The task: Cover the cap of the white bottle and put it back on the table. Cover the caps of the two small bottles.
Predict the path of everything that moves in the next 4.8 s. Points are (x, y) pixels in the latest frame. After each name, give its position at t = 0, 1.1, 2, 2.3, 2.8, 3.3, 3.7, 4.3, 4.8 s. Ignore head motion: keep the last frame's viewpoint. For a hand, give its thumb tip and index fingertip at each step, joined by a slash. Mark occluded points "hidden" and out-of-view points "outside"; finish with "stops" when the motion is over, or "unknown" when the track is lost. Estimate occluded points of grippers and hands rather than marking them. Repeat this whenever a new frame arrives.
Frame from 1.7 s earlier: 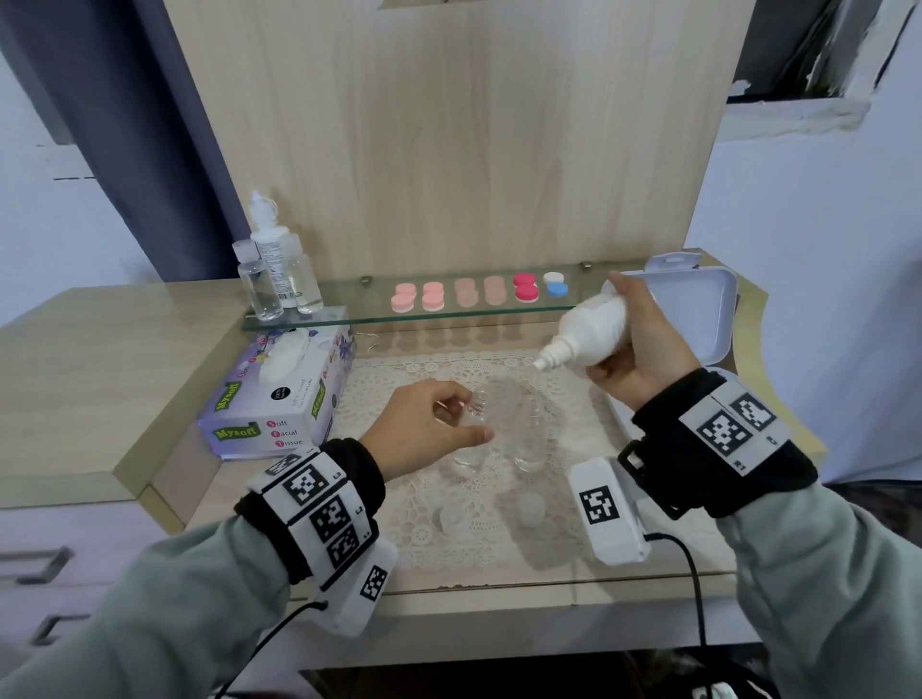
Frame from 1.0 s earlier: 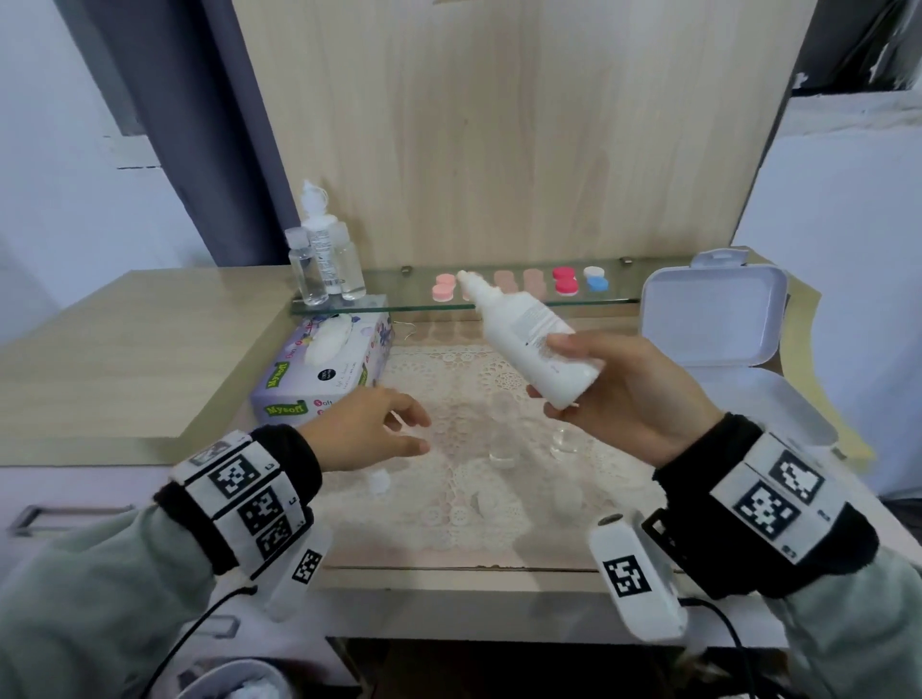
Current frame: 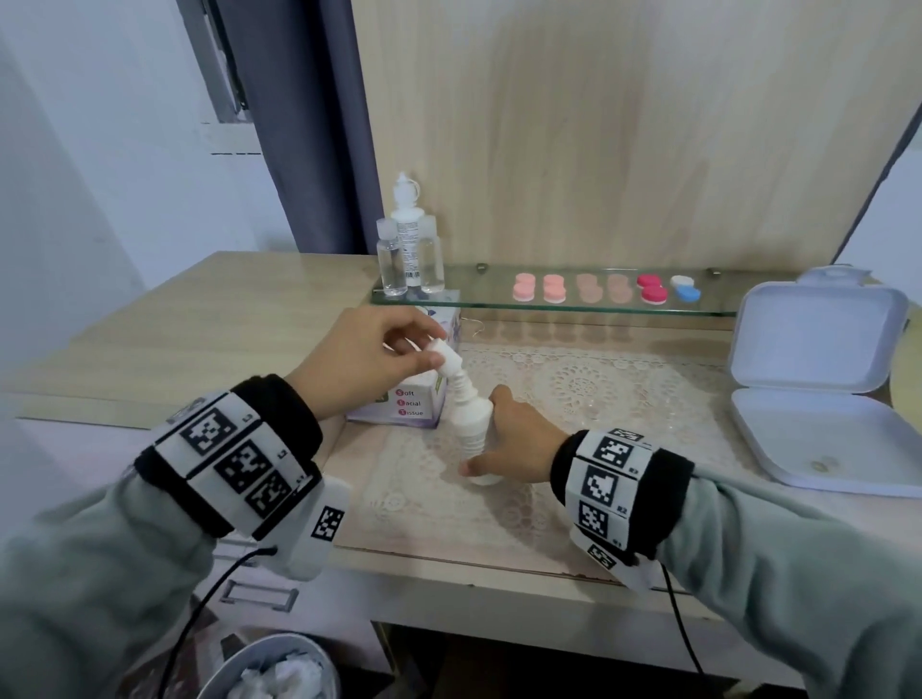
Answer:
white plastic bottle: (473, 428) (487, 439) (480, 440) (480, 440) (480, 441) (480, 442) (494, 457) stops
white bottle cap: (445, 357) (472, 366) (481, 380) (482, 382) (481, 385) stops
small translucent cap: (565, 508) (565, 508) (565, 508) (565, 508) (565, 508) (565, 508) (565, 508) (552, 503) (548, 420)
left hand: (442, 355)/(449, 334) (477, 364)/(485, 346) (508, 381)/(469, 374) (509, 378)/(470, 380) (491, 381)/(497, 368) (484, 379)/(496, 367) (550, 416)/(547, 404) (565, 515)/(585, 495) (568, 432)/(578, 403)
right hand: (452, 470)/(482, 415) (478, 445)/(487, 402) (467, 444)/(485, 405) (466, 444)/(484, 405) (464, 444)/(487, 406) (474, 453)/(477, 400) (579, 368)/(583, 357) (572, 444)/(594, 412) (570, 439)/(596, 428)

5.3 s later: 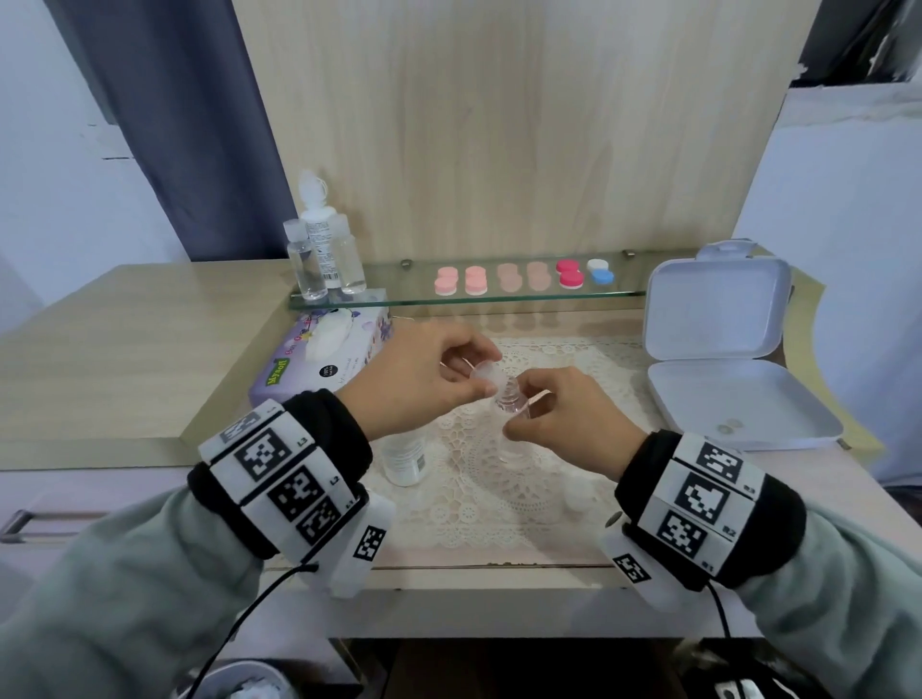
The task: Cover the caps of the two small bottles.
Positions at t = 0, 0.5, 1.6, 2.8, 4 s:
small clear bottle: (514, 412) (518, 416) (528, 429) (502, 450) hidden
small clear bottle: (574, 424) (574, 424) (574, 424) (574, 424) (648, 436)
small translucent cap: (488, 376) (500, 387) (497, 402) (494, 407) hidden
small translucent cap: (579, 493) (579, 493) (579, 493) (579, 493) (596, 377)
left hand: (500, 382)/(505, 355) (522, 380)/(482, 399) (506, 410)/(517, 365) (503, 418)/(504, 409) (616, 384)/(613, 356)
right hand: (502, 424)/(506, 414) (491, 437)/(500, 423) (494, 442)/(505, 423) (585, 416)/(597, 385) (622, 441)/(609, 396)

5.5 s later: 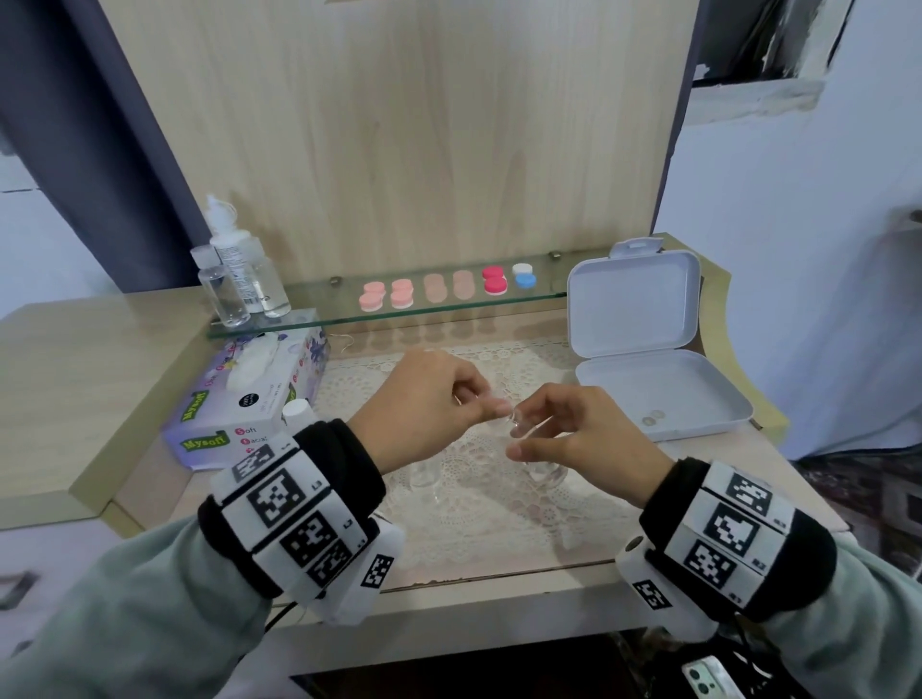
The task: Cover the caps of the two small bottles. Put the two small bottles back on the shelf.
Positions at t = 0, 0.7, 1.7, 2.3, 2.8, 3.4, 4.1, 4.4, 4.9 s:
small clear bottle: (424, 470) (424, 470) (418, 441) (370, 294) (346, 277) (347, 282) (377, 226) (417, 231) (419, 252)
small clear bottle: (537, 450) (530, 452) (508, 419) (485, 303) (485, 217) (473, 244) stops
small translucent cap: hidden hidden (411, 404) (349, 235) (329, 227) (331, 240) (366, 183) (407, 194) (415, 219)
small translucent cap: (498, 405) (490, 400) (502, 371) (488, 248) (490, 172) (473, 209) stops
left hand: (508, 404)/(502, 380) (497, 400)/(490, 373) (438, 439)/(417, 422) (385, 278)/(367, 262) (359, 269)/(343, 254) (358, 273)/(351, 255) (389, 224)/(373, 208) (421, 228)/(411, 213) (425, 249)/(418, 234)
right hand: (501, 452)/(515, 424) (499, 447)/(504, 427) (492, 415)/(508, 382) (473, 292)/(491, 262) (472, 207)/(492, 186) (463, 240)/(475, 220) (462, 368)/(464, 345) (470, 448)/(472, 426) (463, 452)/(469, 415)

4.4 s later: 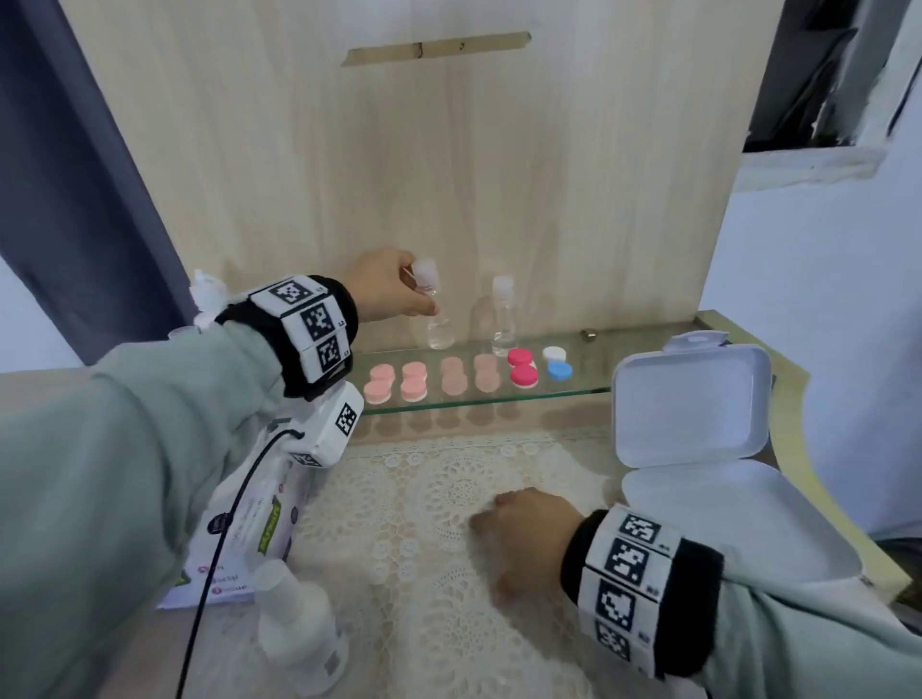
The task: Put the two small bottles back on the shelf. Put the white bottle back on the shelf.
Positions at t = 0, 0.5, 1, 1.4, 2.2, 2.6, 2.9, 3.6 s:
white plastic bottle: (301, 638) (301, 638) (301, 638) (301, 638) (300, 628) (296, 481) (307, 379) (317, 352)
white bottle cap: (275, 585) (275, 585) (275, 585) (275, 585) (282, 553) (271, 412) (287, 311) (301, 298)
small clear bottle: (435, 314) (435, 333) stops
small translucent cap: (425, 272) (432, 295) stops
left hand: (440, 309)/(429, 291) (443, 328)/(435, 310) (422, 326)/(409, 303) (319, 481)/(322, 475) (316, 624)/(296, 574) (310, 474)/(287, 421) (316, 363)/(292, 328) (319, 340)/(299, 317)
right hand: (493, 591)/(495, 552) (484, 592)/(489, 532) (485, 591)/(487, 526) (487, 588)/(488, 532) (486, 602)/(494, 532) (486, 598)/(492, 530) stops

